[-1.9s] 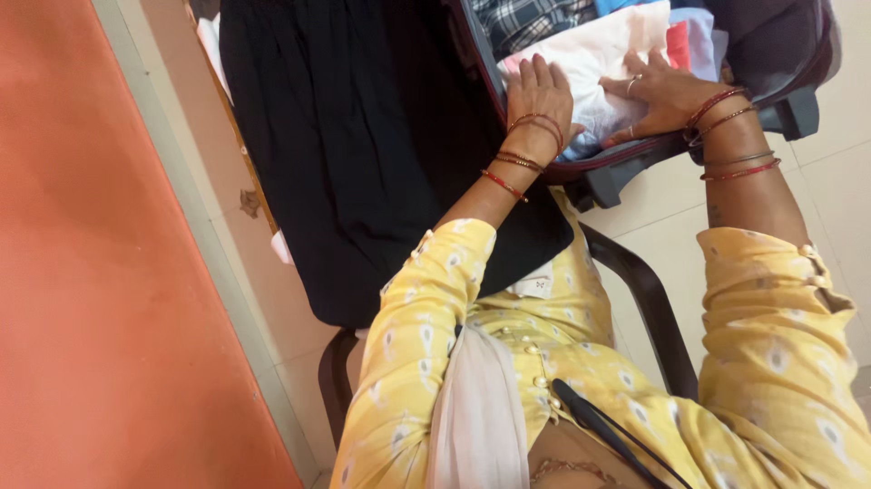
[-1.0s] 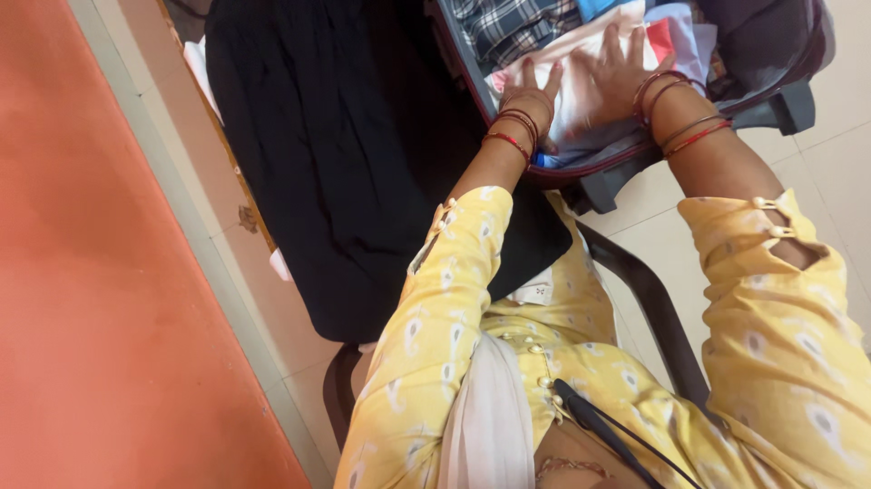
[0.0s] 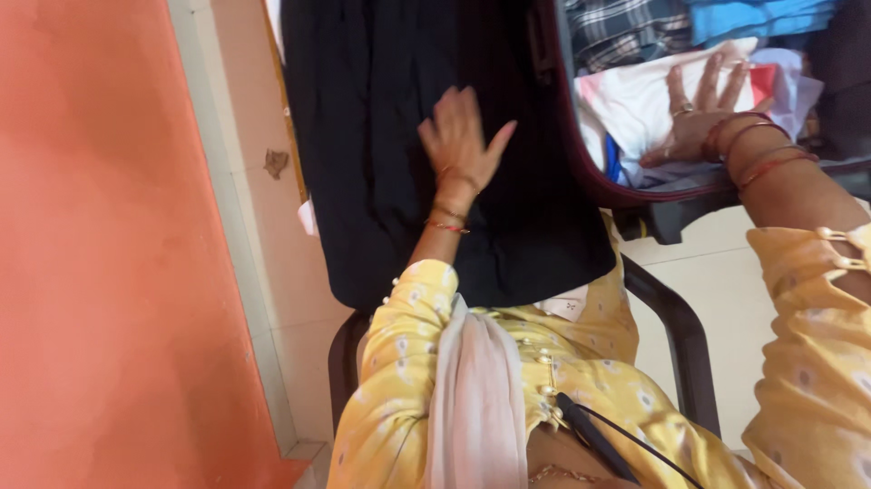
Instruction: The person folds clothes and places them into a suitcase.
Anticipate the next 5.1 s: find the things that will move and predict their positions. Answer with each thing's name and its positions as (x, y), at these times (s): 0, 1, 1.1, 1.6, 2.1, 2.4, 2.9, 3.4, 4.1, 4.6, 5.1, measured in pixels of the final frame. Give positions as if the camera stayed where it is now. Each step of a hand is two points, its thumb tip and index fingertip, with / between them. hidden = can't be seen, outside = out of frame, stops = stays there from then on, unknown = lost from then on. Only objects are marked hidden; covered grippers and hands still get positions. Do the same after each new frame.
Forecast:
black garment: (435, 143) (429, 228) (433, 241) (438, 290) (445, 309) (446, 314) (449, 336) (421, 312) (436, 313) stops
left hand: (510, 127)/(465, 91) (487, 273)/(452, 214) (490, 288)/(456, 231) (461, 313)/(407, 277) (471, 344)/(431, 333) (463, 346)/(439, 339) (388, 319)/(389, 298) (458, 321)/(453, 309) (425, 318)/(424, 322) (421, 302)/(417, 319) (435, 325)/(418, 307)
right hand: (643, 167)/(678, 72) (515, 209)/(522, 180) (485, 255)/(486, 222) (533, 302)/(557, 274) (595, 308)/(617, 298) (610, 301)/(619, 302) (621, 299)/(620, 286) (507, 392)/(522, 314) (593, 307)/(602, 267) (616, 306)/(604, 269) (596, 317)/(610, 281)

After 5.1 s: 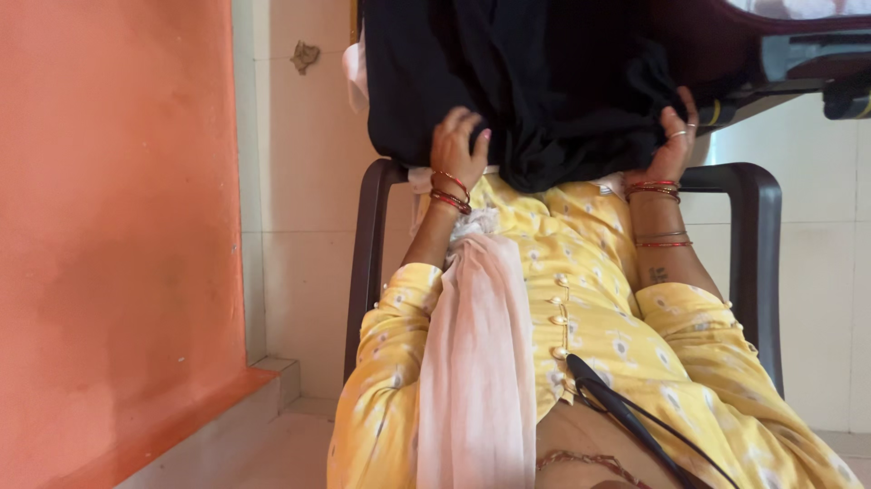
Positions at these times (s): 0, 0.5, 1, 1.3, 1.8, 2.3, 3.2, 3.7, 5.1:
black garment: (514, 82) (514, 84) (518, 76) (517, 72) (512, 49) (517, 66) (540, 88) (514, 88) (508, 94)
left hand: (491, 132)/(476, 115) (421, 116)/(368, 97) (417, 112)/(398, 118) (387, 70)/(392, 71) (336, 53)/(357, 21) (443, 100)/(443, 84) (468, 150)/(450, 88) (520, 168)/(523, 137) (531, 94)/(499, 103)
right hand: (666, 115)/(683, 88) (534, 153)/(531, 133) (496, 171)/(499, 145) (505, 146)/(512, 138) (550, 8)/(546, 9) (536, 110)/(546, 77) (651, 110)/(657, 95) (538, 181)/(541, 134) (550, 184)/(553, 142)

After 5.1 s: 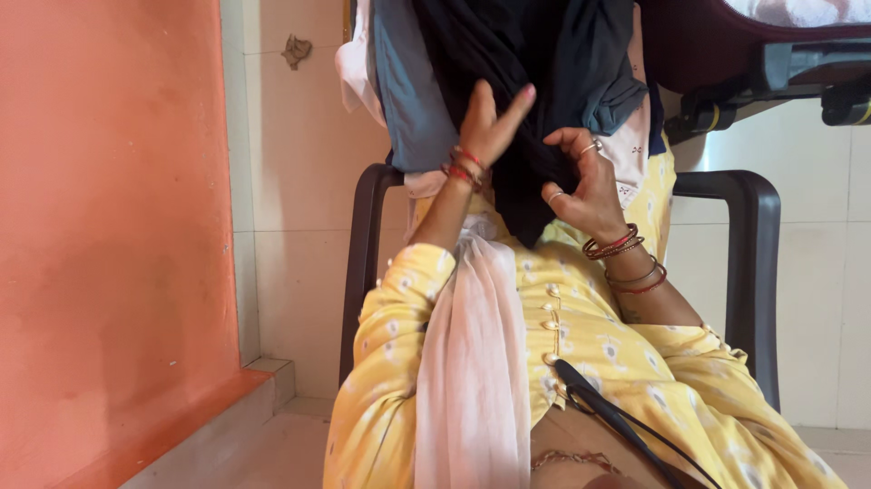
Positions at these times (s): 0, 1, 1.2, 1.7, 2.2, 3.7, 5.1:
black garment: (506, 95) (522, 57) (480, 44) (481, 43) (541, 32) outside (505, 107)
left hand: (529, 95)/(496, 103) outside (395, 13)/(396, 26) outside outside outside (456, 142)/(433, 101)
right hand: (549, 188)/(552, 146) (513, 199)/(501, 159) (508, 192)/(490, 159) (515, 181)/(495, 157) (614, 202)/(582, 202) (510, 115)/(488, 93) (485, 229)/(463, 193)

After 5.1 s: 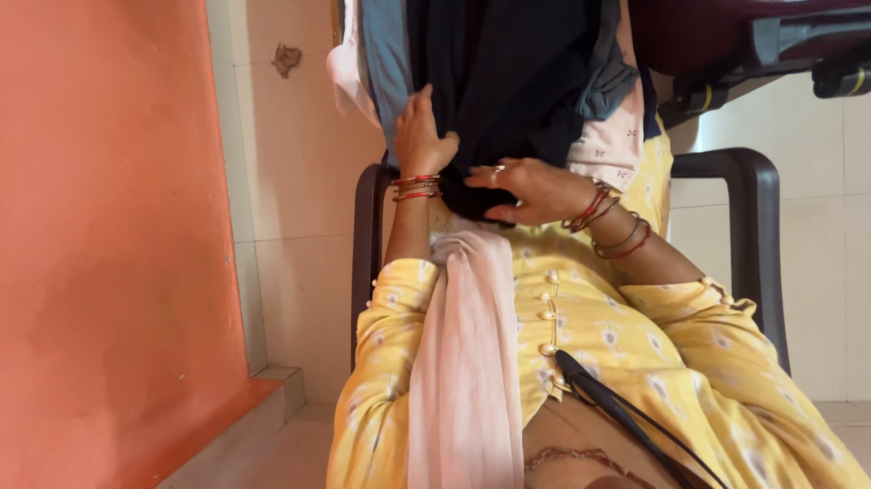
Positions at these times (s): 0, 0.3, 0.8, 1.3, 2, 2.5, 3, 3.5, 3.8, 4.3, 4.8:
black garment: (504, 88) (505, 102) (496, 97) (500, 86) (532, 93) (528, 69) (528, 69) (519, 81) (531, 88) stops
left hand: (454, 129)/(428, 88) (445, 134)/(428, 100) (420, 122)/(411, 89) (451, 121)/(420, 103) (487, 157)/(470, 130) (530, 317)/(576, 292) (499, 245)/(510, 240) outside outside (456, 190)/(441, 161) (515, 199)/(524, 179)
right hand: (489, 215)/(464, 180) (570, 170)/(581, 146) (537, 185)/(528, 153) (519, 202)/(505, 161) (573, 200)/(559, 177) (577, 178)/(568, 156) (579, 178)/(573, 154) (575, 178)/(568, 154) (578, 175)/(571, 151) (585, 162)/(579, 139) (587, 199)/(573, 159)

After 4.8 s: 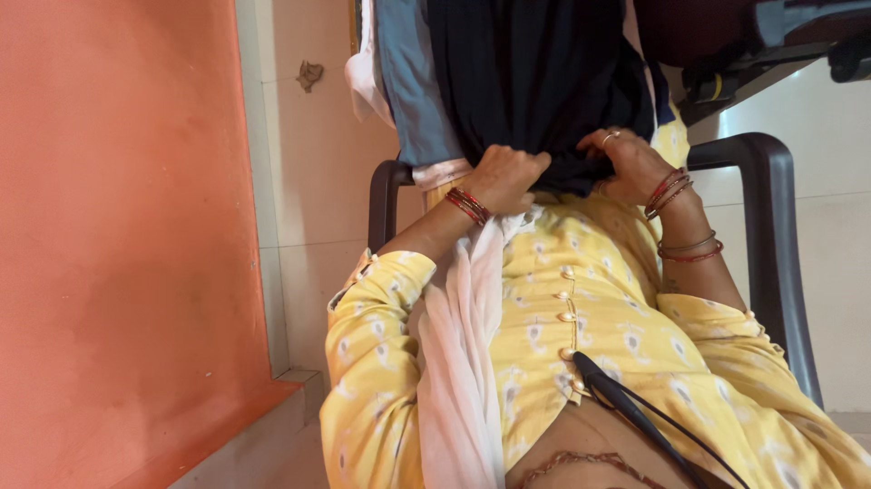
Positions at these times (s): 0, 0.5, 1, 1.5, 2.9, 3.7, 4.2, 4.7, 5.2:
black garment: (538, 84) (538, 93) (535, 84) (545, 81) (559, 80) (562, 71) (548, 81) (544, 66) (542, 62)
left hand: (523, 191)/(532, 170) (516, 198)/(523, 179) (472, 137)/(484, 103) (469, 41)/(448, 28) (500, 144)/(521, 134) (504, 136)/(520, 109) (504, 169)/(510, 136) (505, 88)/(485, 101) (502, 83)/(473, 91)
right hand: (595, 188)/(580, 149) (597, 177)/(585, 150) (603, 179)/(593, 146) (590, 188)/(581, 163) (584, 186)/(584, 162) (612, 166)/(608, 145) (596, 167)/(593, 143) (596, 90)/(599, 54) (587, 70)/(612, 41)

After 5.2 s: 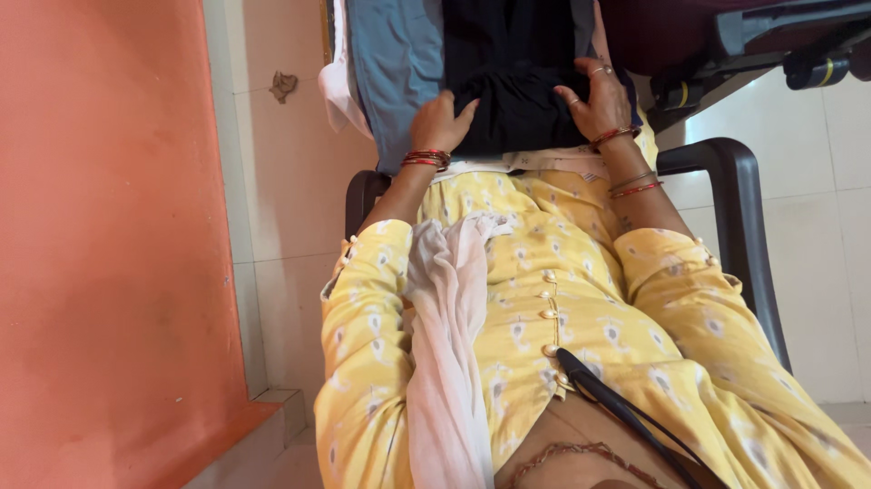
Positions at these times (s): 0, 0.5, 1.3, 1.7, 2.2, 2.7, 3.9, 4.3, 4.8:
black garment: (514, 79) (511, 83) (512, 80) (508, 86) (521, 64) (522, 58) (517, 51) (517, 68) (519, 60)
left hand: (477, 99)/(449, 107) (513, 162)/(502, 90) (489, 152)/(500, 100) (496, 182)/(496, 146) (474, 72)/(452, 54) (469, 78)/(454, 66) (431, 49)/(436, 75) (422, 46)/(427, 70) (456, 109)/(432, 128)
right hand: (558, 86)/(580, 58) (525, 133)/(530, 96) (558, 146)/(547, 97) (575, 166)/(565, 142) (582, 21)/(602, 11) (611, 43)/(615, 29) (600, 12)/(604, 18) (611, 27)/(610, 39) (575, 104)/(603, 93)

